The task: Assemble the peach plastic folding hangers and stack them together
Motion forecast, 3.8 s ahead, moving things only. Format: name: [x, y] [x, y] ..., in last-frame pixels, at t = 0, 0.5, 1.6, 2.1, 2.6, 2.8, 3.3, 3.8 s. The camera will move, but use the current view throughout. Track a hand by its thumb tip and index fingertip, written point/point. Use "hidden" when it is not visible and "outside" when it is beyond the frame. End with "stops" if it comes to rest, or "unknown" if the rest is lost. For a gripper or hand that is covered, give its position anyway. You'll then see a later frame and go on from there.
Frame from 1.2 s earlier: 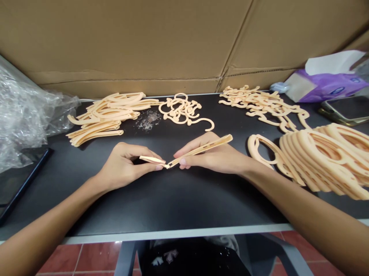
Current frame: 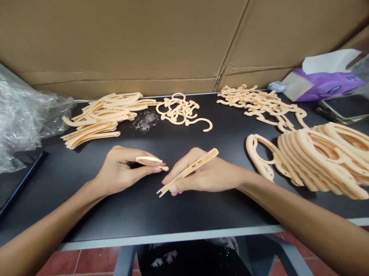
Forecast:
peach plastic hanger hook: [150, 160] [147, 160] [153, 166] [151, 158] [151, 157] [146, 148] [119, 164] [105, 175]
peach plastic hanger arm: [189, 170] [198, 152] [200, 159] [197, 154] [196, 156] [195, 150] [187, 141] [99, 148]
left hand: [162, 170]/[162, 169] [159, 169]/[162, 165] [163, 173]/[164, 173] [161, 168]/[162, 167] [162, 169]/[161, 170] [159, 163]/[157, 164] [165, 175]/[178, 155] [141, 151]/[143, 154]
right hand: [170, 194]/[162, 186] [175, 169]/[171, 167] [177, 173]/[171, 173] [173, 172]/[171, 172] [171, 174]/[169, 173] [166, 170]/[169, 163] [169, 161]/[168, 157] [189, 137]/[185, 126]

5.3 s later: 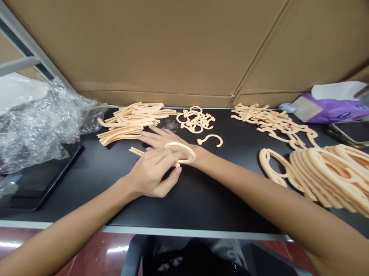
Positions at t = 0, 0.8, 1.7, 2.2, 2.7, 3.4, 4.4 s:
peach plastic hanger hook: [184, 149] [165, 134] [176, 131] [178, 139] [176, 131] [178, 134] [180, 158]
peach plastic hanger arm: [140, 153] [134, 151] [137, 154] [138, 156] [160, 153] [162, 155] [170, 161]
peach plastic hanger arm: hidden [206, 176] [203, 172] [211, 160] [212, 160] [224, 131] [221, 154]
left hand: [175, 169]/[188, 164] [170, 151]/[173, 146] [174, 153]/[177, 147] [175, 153]/[179, 147] [174, 151]/[174, 148] [176, 155]/[176, 151] [176, 166]/[184, 166]
right hand: [149, 151]/[138, 143] [178, 149]/[182, 148] [196, 146]/[195, 154] [199, 144]/[197, 147] [205, 149]/[194, 140] [201, 146]/[210, 144] [195, 169]/[191, 164]

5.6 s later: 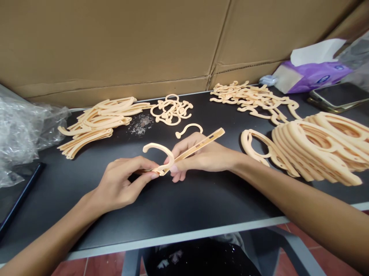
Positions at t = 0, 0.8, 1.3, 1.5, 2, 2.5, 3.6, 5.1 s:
peach plastic hanger hook: [161, 149] [144, 149] [144, 142] [132, 121] [150, 125] [158, 129] [166, 130] [166, 128]
peach plastic hanger arm: [141, 171] [135, 174] [133, 162] [122, 159] [131, 160] [149, 151] [157, 157] [137, 165]
peach plastic hanger arm: [194, 149] [187, 146] [186, 144] [174, 136] [172, 157] [173, 150] [193, 154] [201, 156]
left hand: [156, 171]/[157, 172] [156, 166]/[152, 171] [148, 157]/[149, 156] [141, 150]/[142, 147] [149, 154]/[147, 149] [148, 158]/[150, 154] [153, 164]/[160, 159] [195, 156]/[198, 157]
right hand: [168, 174]/[166, 169] [159, 169]/[163, 164] [157, 159]/[160, 153] [171, 127]/[174, 130] [168, 160]/[175, 161] [175, 148]/[181, 153] unknown

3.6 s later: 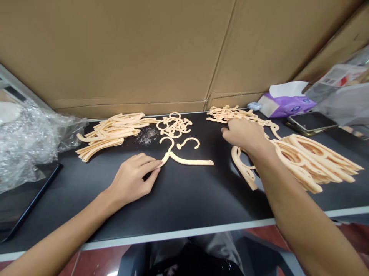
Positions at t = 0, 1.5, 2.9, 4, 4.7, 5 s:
peach plastic hanger hook: [170, 141] [171, 139] [153, 138] stops
peach plastic hanger arm: [161, 163] [146, 168] [138, 159] stops
peach plastic hanger arm: [191, 162] [199, 164] [192, 161] stops
small peach hanger end clip: hidden [204, 121] [205, 156] [209, 162] stops
left hand: [157, 168]/[164, 165] [194, 164]/[196, 165] [186, 161]/[188, 164] stops

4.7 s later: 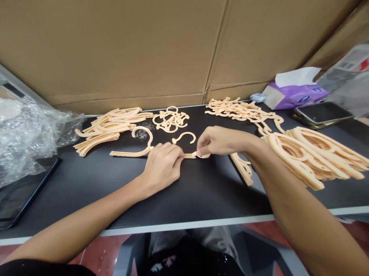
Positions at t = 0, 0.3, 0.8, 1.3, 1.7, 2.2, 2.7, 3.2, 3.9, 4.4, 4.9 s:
peach plastic hanger hook: [146, 131] [146, 131] [147, 129] [148, 132] [147, 134] [149, 141] [150, 141] [150, 140] [152, 141] [152, 142] hidden
peach plastic hanger arm: [131, 154] [131, 155] [129, 162] [128, 166] [127, 165] [128, 165] [128, 164] [129, 164] [131, 165] stops
peach plastic hanger arm: [186, 156] [186, 156] [186, 155] [186, 154] [187, 153] [188, 153] [189, 153] [189, 154] [191, 155] [190, 158] [173, 162]
small peach hanger end clip: [204, 156] [204, 156] [202, 154] [201, 153] [204, 142] [209, 146] [210, 146] [209, 146] [209, 149] [210, 150] [220, 143]
small peach hanger end clip: hidden hidden hidden hidden hidden hidden hidden [220, 121] [198, 130] [195, 124] [169, 134]
left hand: [180, 156]/[181, 160] [180, 155]/[181, 160] [179, 155]/[181, 160] [178, 155]/[182, 159] [179, 154]/[182, 157] [182, 156]/[187, 156] [182, 157]/[187, 157] [183, 157]/[187, 158] [185, 159]/[190, 159] [185, 155]/[187, 148] [168, 135]/[168, 138]
right hand: [203, 153]/[199, 158] [202, 153]/[200, 158] [202, 153]/[199, 157] [203, 152]/[200, 158] [199, 147]/[196, 152] [221, 127]/[222, 124] [224, 127]/[223, 121] [224, 125]/[217, 119] [203, 129]/[200, 125] [195, 126]/[195, 127] [171, 145]/[167, 144]

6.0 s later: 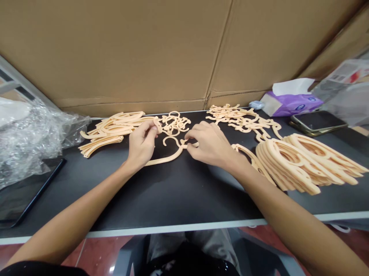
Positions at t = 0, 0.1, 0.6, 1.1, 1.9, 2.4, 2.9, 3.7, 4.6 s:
peach plastic hanger hook: [173, 140] [169, 139] [173, 138] [198, 134] [196, 136] [196, 136] [193, 129] [197, 126] [196, 124]
peach plastic hanger arm: hidden hidden [199, 144] [211, 141] [210, 145] [210, 144] stops
small peach hanger end clip: [216, 129] [215, 128] [220, 123] [235, 127] [226, 132] [224, 132] [223, 131] [223, 132] [221, 129]
small peach hanger end clip: [157, 126] [157, 125] [163, 139] [152, 155] [142, 162] [142, 163] [142, 163] [144, 165] [146, 163]
left hand: [157, 128]/[160, 131] [156, 129]/[159, 131] [161, 139]/[165, 136] [154, 155]/[155, 157] [148, 160]/[151, 160] [148, 161]/[152, 164] [149, 162]/[152, 165] [149, 163]/[154, 165] [153, 161]/[154, 163]
right hand: [190, 144]/[185, 145] [179, 149]/[173, 147] [162, 162]/[162, 163] [166, 159]/[167, 161] [166, 160]/[167, 161] [166, 159]/[167, 161] [168, 159]/[163, 161] [165, 159]/[167, 162] [165, 158]/[168, 162]

